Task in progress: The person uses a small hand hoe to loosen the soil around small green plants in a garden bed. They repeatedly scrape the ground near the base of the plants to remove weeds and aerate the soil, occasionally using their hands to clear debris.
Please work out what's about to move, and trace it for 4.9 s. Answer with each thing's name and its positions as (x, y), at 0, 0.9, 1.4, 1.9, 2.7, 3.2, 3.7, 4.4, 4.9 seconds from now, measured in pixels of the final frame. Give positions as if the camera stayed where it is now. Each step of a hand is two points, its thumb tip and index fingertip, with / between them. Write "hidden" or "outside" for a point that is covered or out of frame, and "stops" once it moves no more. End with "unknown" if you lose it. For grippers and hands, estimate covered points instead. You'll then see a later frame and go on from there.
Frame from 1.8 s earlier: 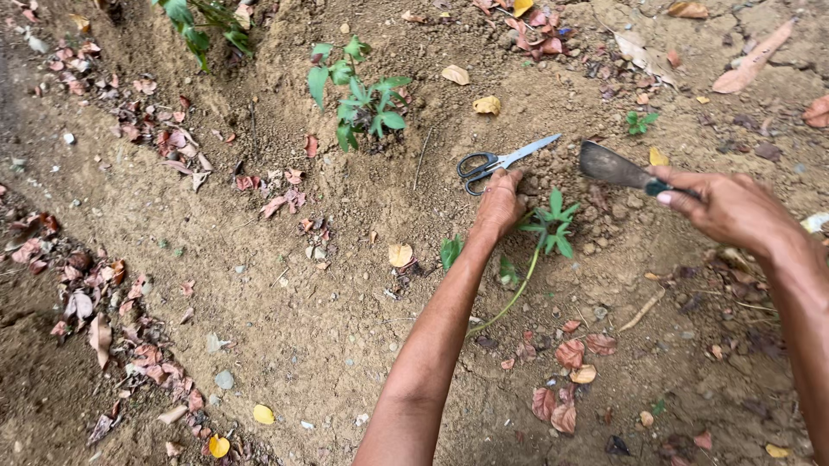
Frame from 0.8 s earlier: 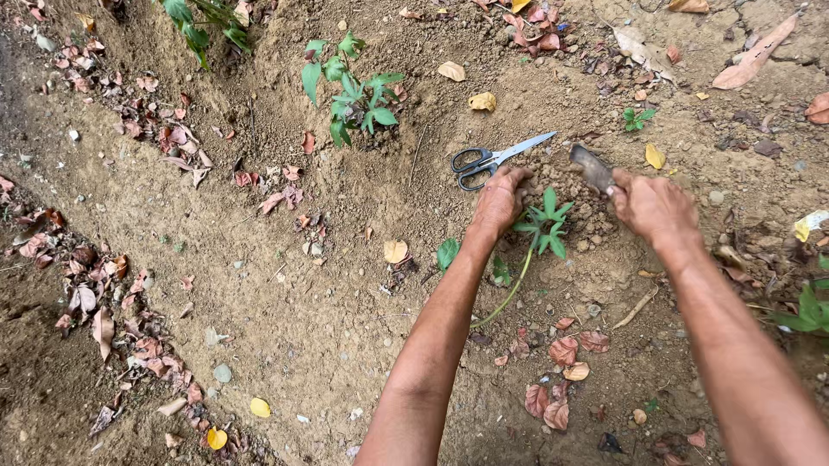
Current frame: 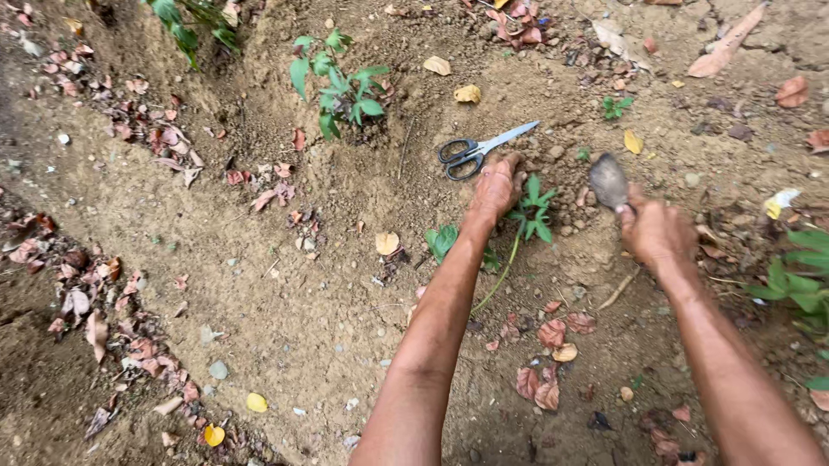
small metal hand hoe with dark green handle: (614, 193) (594, 199) (646, 200) (611, 207) (584, 234) (621, 259) (600, 226) (565, 239) (624, 207)
left hand: (521, 175)/(521, 159) (483, 191)/(480, 194) (572, 170)/(580, 160) (579, 164)/(575, 167) (475, 227)/(475, 193) (495, 228)/(498, 197) (481, 220)/(495, 183) (497, 205)/(505, 206) (487, 179)/(487, 168)
right hand: (628, 213)/(632, 197) (609, 211)/(608, 208) (660, 249)/(672, 214) (615, 239)/(627, 208) (594, 257)/(595, 235) (642, 279)/(635, 257) (619, 260)/(618, 229) (571, 261)/(578, 234) (646, 263)/(649, 217)

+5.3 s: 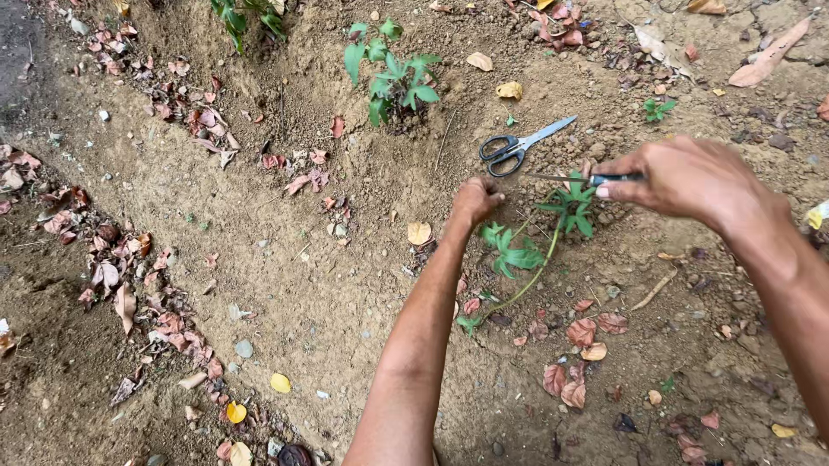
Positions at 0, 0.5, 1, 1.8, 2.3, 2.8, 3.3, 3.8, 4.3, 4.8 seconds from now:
small metal hand hoe with dark green handle: (583, 179) (549, 178) (522, 178) (618, 168) (618, 168) (655, 185) (667, 189) (650, 205) (644, 172) (476, 142)
left hand: (502, 199)/(501, 198) (505, 202)/(503, 193) (513, 196)/(511, 188) (544, 180)/(537, 138) (552, 167)/(563, 144) (508, 191)/(532, 168) (515, 196)/(522, 191) (505, 204)/(508, 196) (478, 174)/(476, 167) (439, 159)/(403, 122)
right hand: (610, 197)/(611, 180) (521, 154)/(539, 157) (540, 158)/(556, 171) (633, 177)/(629, 163) (634, 184)/(631, 177) (676, 192)/(663, 178) (690, 213)/(681, 182) (675, 226)/(664, 198) (667, 207)/(667, 170) (482, 148)/(487, 133)

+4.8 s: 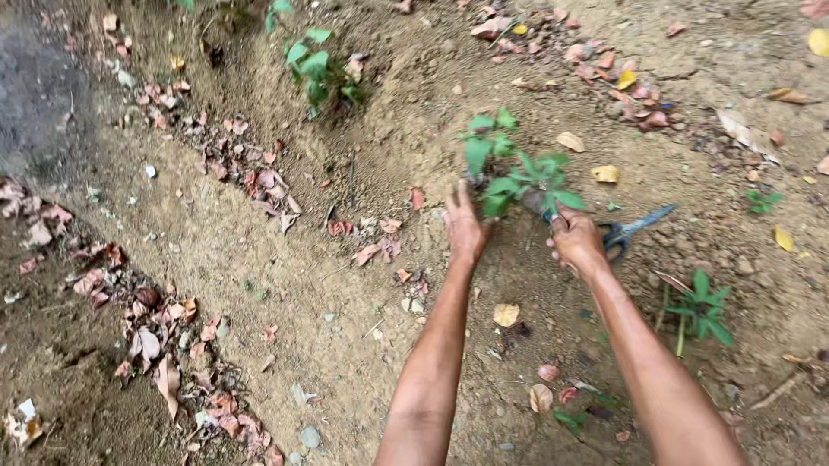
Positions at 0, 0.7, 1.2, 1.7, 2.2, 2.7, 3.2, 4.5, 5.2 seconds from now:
small metal hand hoe with dark green handle: (543, 210) (571, 220) (560, 183) (554, 222) (548, 189) (544, 157) (538, 133) (556, 153) (537, 157)
left hand: (496, 221)/(460, 180) (493, 220)/(465, 175) (477, 223)/(467, 181) (474, 221)/(479, 183) (461, 219)/(478, 186) (462, 184)/(466, 166) (457, 183)/(444, 162) (460, 155)/(467, 146) (457, 162)/(463, 156)
right hand: (552, 218)/(553, 200) (593, 240)/(587, 233) (577, 226)/(575, 207) (564, 238)/(565, 226) (548, 216)/(546, 209) (554, 164)/(548, 145) (562, 152)/(549, 138) (579, 173)/(570, 154) (565, 179)/(550, 158)

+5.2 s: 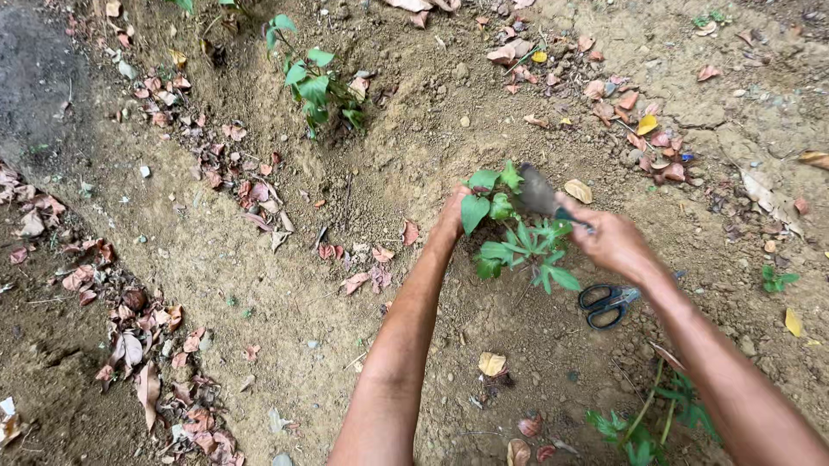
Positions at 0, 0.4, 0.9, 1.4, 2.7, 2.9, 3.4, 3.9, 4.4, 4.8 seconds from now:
small metal hand hoe with dark green handle: (551, 205) (538, 193) (583, 210) (554, 219) (562, 176) (551, 181) (585, 225) (594, 274) (566, 272) (557, 294)
left hand: (467, 194)/(474, 187) (474, 189)/(485, 173) (467, 184)/(477, 184) (465, 197)/(469, 185) (469, 227)/(460, 202) (468, 223)/(459, 203) (504, 270)/(487, 252) (523, 262)/(519, 258) (510, 252)/(515, 246) (467, 229)/(471, 216)
right hand: (579, 232)/(565, 206) (543, 214)/(545, 188) (590, 232)/(583, 220) (579, 243)/(567, 221) (575, 186)/(568, 161) (568, 197)/(556, 175) (596, 241)/(588, 219) (611, 291)/(609, 264) (575, 284)/(576, 269) (588, 329)/(572, 298)

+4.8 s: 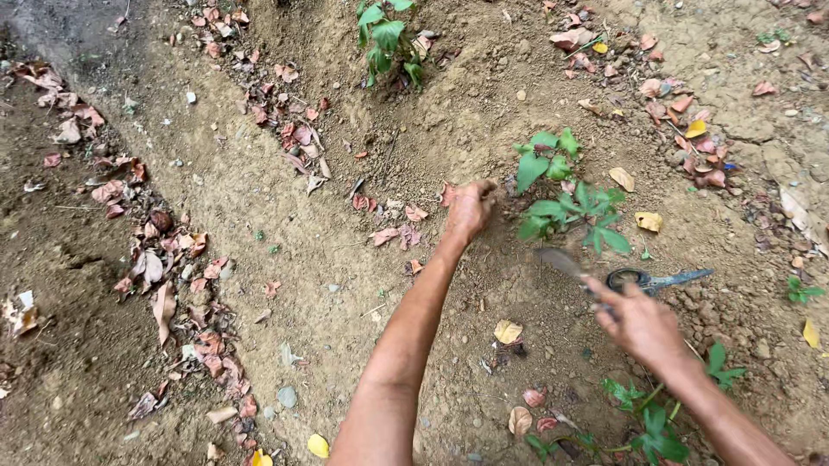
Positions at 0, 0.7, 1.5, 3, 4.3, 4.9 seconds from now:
small metal hand hoe with dark green handle: (574, 271) (581, 251) (543, 258) (543, 261) (531, 237) (517, 216)
left hand: (494, 199)/(499, 187) (471, 224)/(492, 206) (486, 211)/(496, 201) (477, 234)/(480, 211) (487, 189)/(497, 174) (494, 190)/(505, 165)
right hand: (600, 307)/(588, 276) (581, 271)/(581, 257) (543, 276)/(547, 248) (573, 278)/(545, 262) (533, 266)/(539, 237) (510, 241)/(513, 226)

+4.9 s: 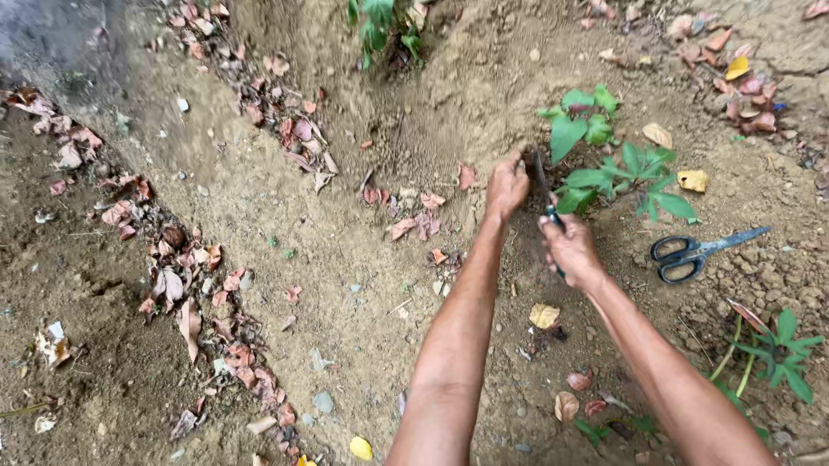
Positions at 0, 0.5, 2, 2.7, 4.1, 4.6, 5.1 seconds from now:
small metal hand hoe with dark green handle: (545, 194) (531, 190) (575, 246) (601, 219) (611, 216) (548, 229) (599, 203)
left hand: (516, 168)/(525, 139) (505, 169)/(510, 148) (518, 210)/(520, 201) (520, 179)/(520, 162) (526, 161)/(525, 145) (504, 182)/(514, 167) (525, 155)/(531, 135)
right hand: (541, 223)/(542, 206) (532, 222)/(538, 188) (591, 273)/(581, 245) (616, 241)/(615, 223) (630, 244)/(621, 219) (566, 246)/(560, 228) (603, 217)/(609, 202)

